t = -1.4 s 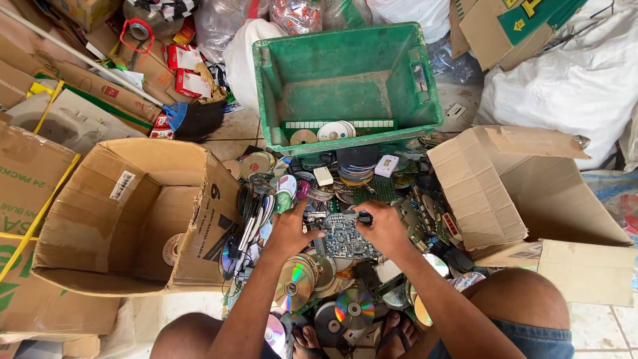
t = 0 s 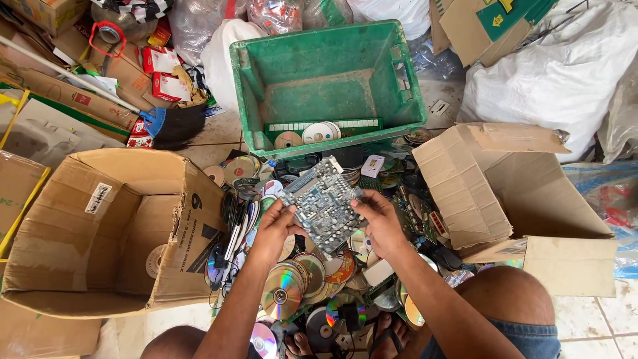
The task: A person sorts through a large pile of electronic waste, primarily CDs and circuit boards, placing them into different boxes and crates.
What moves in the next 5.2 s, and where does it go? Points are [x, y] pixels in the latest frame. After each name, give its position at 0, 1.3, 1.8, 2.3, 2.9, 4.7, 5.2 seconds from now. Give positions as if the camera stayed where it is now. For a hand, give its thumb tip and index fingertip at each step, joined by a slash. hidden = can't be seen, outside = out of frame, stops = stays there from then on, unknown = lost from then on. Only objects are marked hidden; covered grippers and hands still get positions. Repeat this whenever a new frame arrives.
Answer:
square blue circuit board: [324, 204] [331, 208] [329, 209] [312, 190] [309, 192] [474, 196] [456, 208]
left hand: [293, 209]/[297, 208] [297, 226]/[305, 214] [290, 222]/[300, 209] [284, 207]/[282, 216] [281, 208]/[277, 217] unknown
right hand: [354, 203]/[357, 196] [364, 201]/[361, 214] [361, 204]/[355, 202] [364, 198]/[369, 174] [356, 207]/[365, 175] [500, 198]/[515, 202] [482, 210]/[499, 215]

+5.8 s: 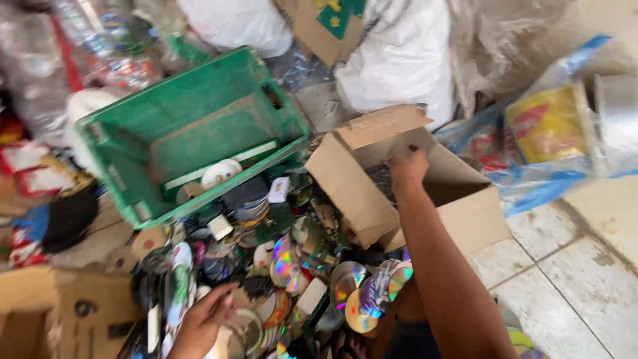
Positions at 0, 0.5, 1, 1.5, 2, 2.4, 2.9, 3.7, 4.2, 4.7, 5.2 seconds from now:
long green circuit board: [271, 224] [271, 224] [271, 224] [275, 223] [279, 223] [279, 234] [280, 243] [244, 255] [254, 238] [242, 240] [235, 243]
left hand: [230, 300]/[239, 286] [207, 312]/[213, 302] [207, 333]/[213, 316] [225, 334]/[224, 312] [226, 325]/[223, 302] [222, 324]/[219, 300] [226, 324]/[223, 301] [186, 296]/[154, 282] [194, 288]/[171, 277] [180, 284]/[192, 275] [172, 287]/[183, 277]
right hand: [393, 160]/[409, 148] [304, 236]/[310, 217] [296, 256]/[292, 251] [281, 241]/[276, 233] [284, 238]/[278, 234] [279, 248]/[281, 252] [276, 244]/[269, 246] [307, 217]/[304, 206] [310, 208]/[309, 197] [310, 206]/[310, 197] [306, 211]/[306, 199]

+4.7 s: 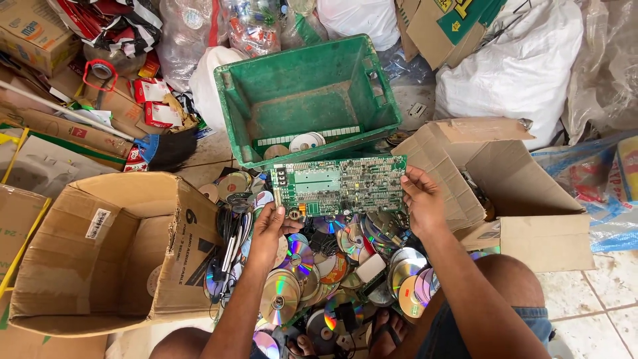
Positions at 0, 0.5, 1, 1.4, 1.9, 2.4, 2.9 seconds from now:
long green circuit board: [340, 186] [334, 187] [327, 188] [319, 202] [318, 198] [326, 197] [317, 193]
left hand: [281, 209]/[288, 206] [274, 209]/[282, 205] [265, 208]/[273, 201] [259, 211]/[240, 185] [275, 213]/[266, 192] [278, 217]/[283, 202] [275, 224]/[298, 220]
right hand: [401, 175]/[401, 168] [396, 178]/[397, 169] [392, 181]/[394, 173] [384, 184]/[379, 176] [382, 188]/[388, 167] [384, 185]/[382, 173] [393, 179]/[376, 170]

